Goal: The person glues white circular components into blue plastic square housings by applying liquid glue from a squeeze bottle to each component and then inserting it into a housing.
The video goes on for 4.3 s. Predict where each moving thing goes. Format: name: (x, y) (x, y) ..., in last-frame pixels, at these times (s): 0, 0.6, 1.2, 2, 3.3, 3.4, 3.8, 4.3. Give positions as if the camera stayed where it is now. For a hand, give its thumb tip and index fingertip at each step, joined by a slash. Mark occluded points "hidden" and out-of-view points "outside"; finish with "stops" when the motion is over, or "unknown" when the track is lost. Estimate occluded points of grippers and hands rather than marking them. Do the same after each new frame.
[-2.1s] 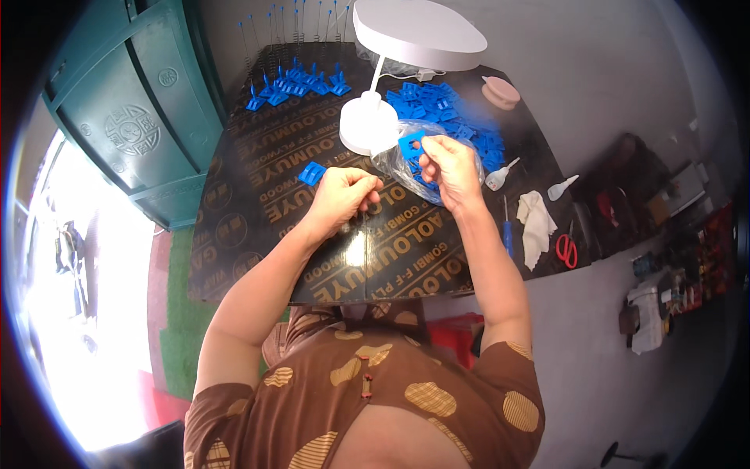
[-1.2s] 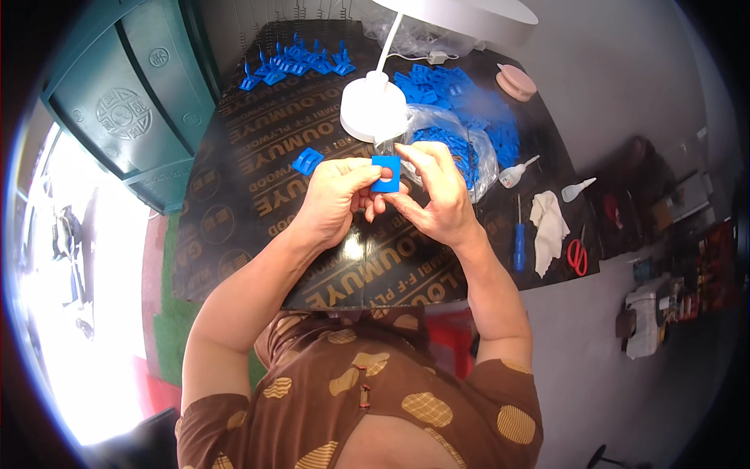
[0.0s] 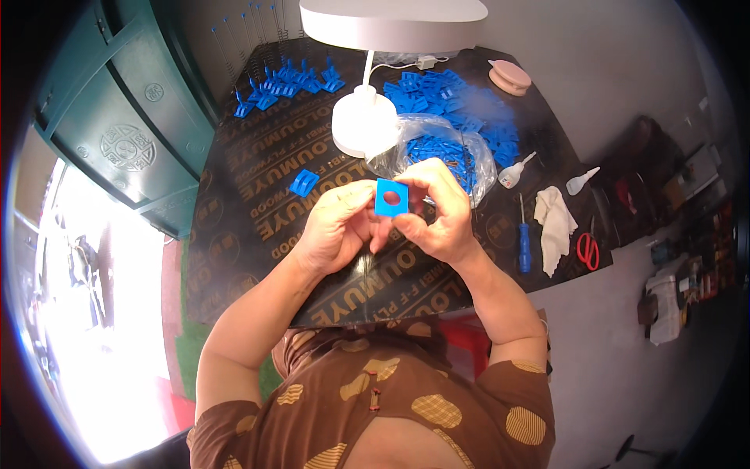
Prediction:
blue square plate with round hole: (391, 198) (383, 193) (397, 193) (387, 204) (389, 264) stops
white glue squeeze bottle: (512, 175) (512, 175) (512, 175) (512, 175) (524, 173) (511, 194) (456, 255) (452, 254)
left hand: (363, 187)/(393, 192) (376, 190)/(381, 198) (368, 180)/(389, 201) (375, 200)/(401, 204) (368, 269)/(402, 257) (365, 268)/(402, 258) stops
right hand: (388, 224)/(401, 182) (419, 163)/(397, 194) (412, 175)/(408, 187) (410, 170)/(397, 180) (519, 175)/(522, 170) (507, 199)/(509, 187) (449, 267)/(446, 244) (455, 263)/(447, 253)

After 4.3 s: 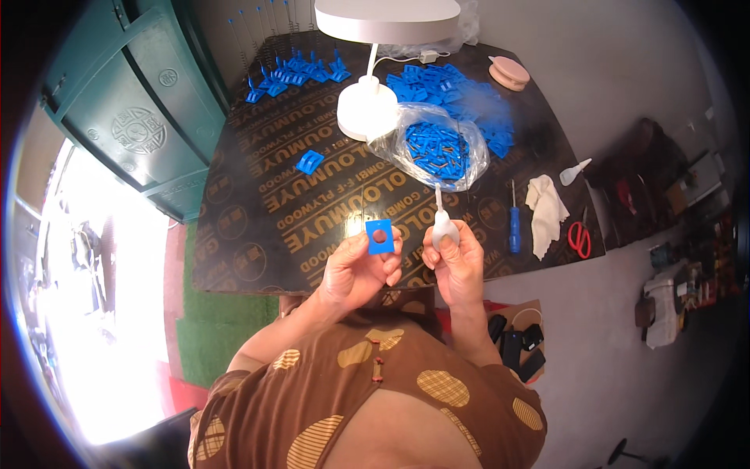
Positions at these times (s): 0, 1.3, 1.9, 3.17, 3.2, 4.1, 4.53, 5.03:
white glue squeeze bottle: (443, 229) (449, 235) (452, 235) stops
right hand: (445, 237)/(439, 229) (463, 238)/(449, 238) (458, 239)/(447, 225) (455, 247)/(456, 231) (454, 247)/(456, 231) (449, 248)/(454, 233) (450, 248)/(454, 233) (454, 244)/(456, 228)

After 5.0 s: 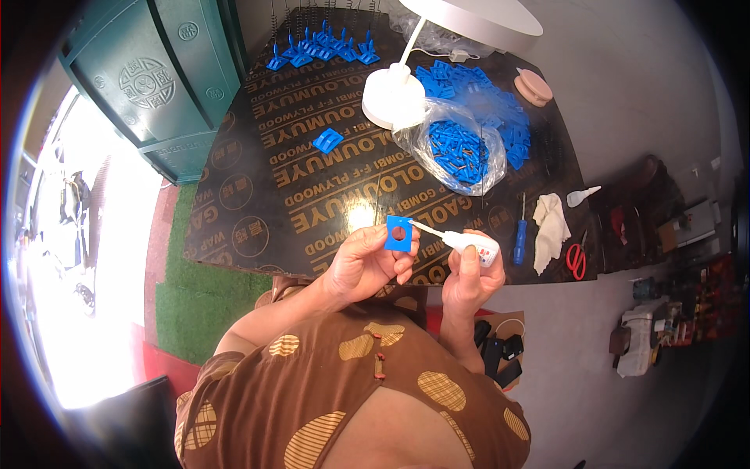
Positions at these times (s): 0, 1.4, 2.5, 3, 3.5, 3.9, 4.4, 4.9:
white glue squeeze bottle: (471, 244) (457, 240) (460, 252) (457, 252) (467, 252) stops
right hand: (467, 248)/(470, 232) (454, 243)/(454, 228) (459, 256)/(456, 242) (453, 257)/(453, 243) (471, 255)/(462, 242) (467, 258)/(464, 245) (472, 255)/(464, 242) (474, 256)/(467, 243)

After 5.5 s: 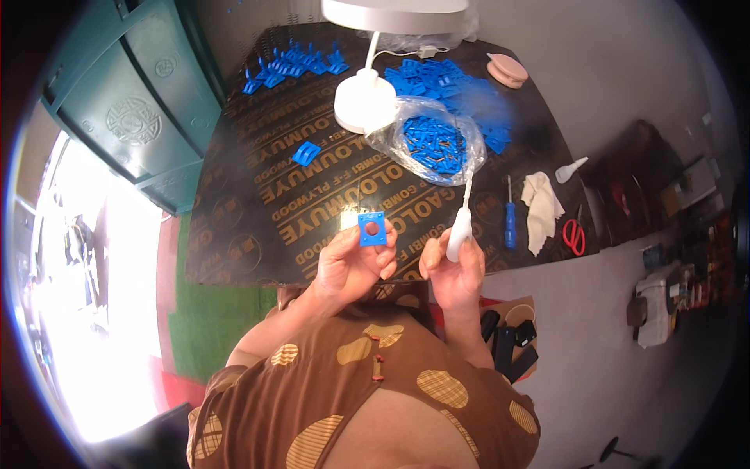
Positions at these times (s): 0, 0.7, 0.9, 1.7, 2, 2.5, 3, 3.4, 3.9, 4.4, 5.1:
blue square plate with round hole: (371, 229) (327, 223) (306, 219) (288, 218) (288, 224) (287, 224) (298, 223) (325, 212) (355, 237) (360, 242) (364, 247)
blue ribbed plastic housing: (306, 154) (306, 154) (306, 154) (306, 154) (306, 154) (306, 151) (334, 207) (346, 227) (369, 229) (373, 234) (377, 238)
white glue squeeze bottle: (461, 231) (522, 157) (516, 149) (514, 155) stops
left hand: (350, 228)/(383, 228) (306, 224)/(333, 218) (289, 220)/(320, 212) (268, 219)/(300, 207) (269, 226)/(301, 213) (268, 228)/(300, 213) (280, 230)/(313, 214) (326, 231)/(326, 207) (352, 259)/(349, 218) (357, 267)/(354, 225) (359, 272)/(357, 229)
right hand: (468, 247)/(444, 232) (515, 162)/(514, 157) (511, 152)/(516, 149) (473, 150)/(475, 147) (331, 154)/(317, 144) (318, 147)/(313, 141) (342, 209)/(340, 202) (355, 235)/(345, 219) (371, 250)/(361, 224) (371, 255)/(363, 226) (374, 259)/(367, 230)

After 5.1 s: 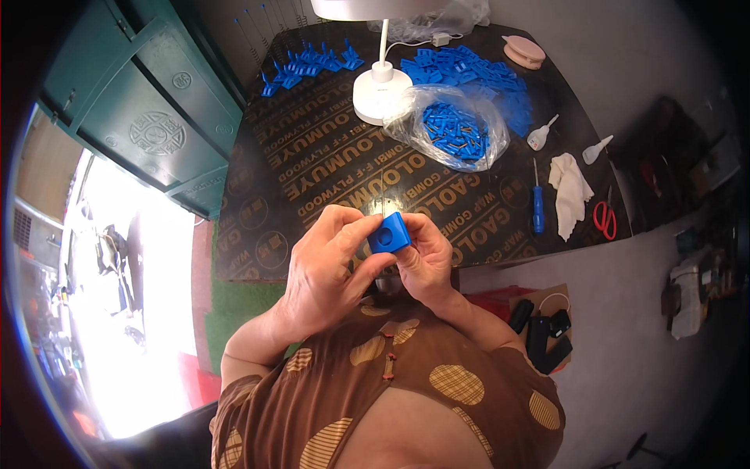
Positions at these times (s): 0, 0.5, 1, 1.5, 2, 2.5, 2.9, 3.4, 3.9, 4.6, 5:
blue square plate with round hole: (387, 236) (389, 236) (390, 236) (393, 238) (393, 238) (395, 239) (397, 240) (398, 240) (411, 224) (410, 222) (404, 224)
right hand: (398, 248)/(390, 219) (400, 250)/(391, 221) (402, 249)/(393, 221) (404, 251)/(393, 222) (406, 252)/(395, 223) (408, 253)/(397, 224) (412, 255)/(397, 225) (412, 255)/(397, 226) (430, 237)/(405, 221) (426, 237)/(405, 217) (418, 238)/(402, 214)

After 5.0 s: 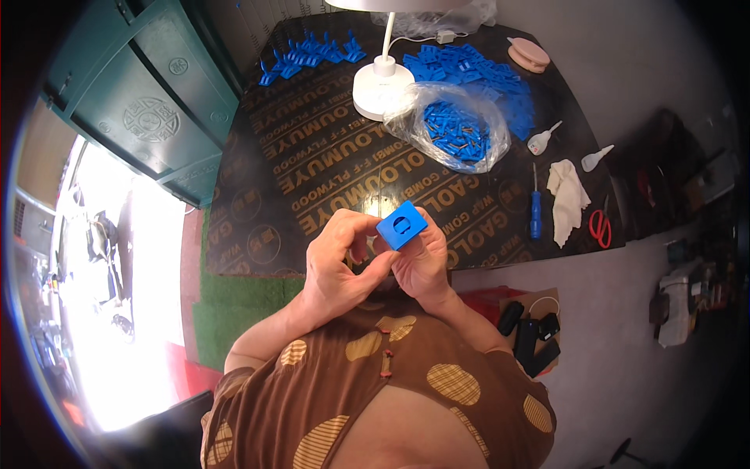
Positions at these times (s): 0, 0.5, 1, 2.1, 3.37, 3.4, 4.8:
blue square plate with round hole: (402, 225) (414, 227) (412, 219) (416, 217) (415, 215) (416, 215) (383, 216)
left hand: (390, 256)/(382, 224) (364, 235)/(371, 230) (363, 236)/(371, 234) (365, 236)/(376, 234) (390, 245)/(381, 216) (394, 245)/(384, 213) (350, 208)/(375, 210)
right hand: (415, 241)/(400, 214) (430, 236)/(406, 220) (426, 232)/(412, 212) (431, 230)/(413, 228) (427, 229)/(411, 216) (426, 229)/(411, 216) (407, 225)/(387, 204)

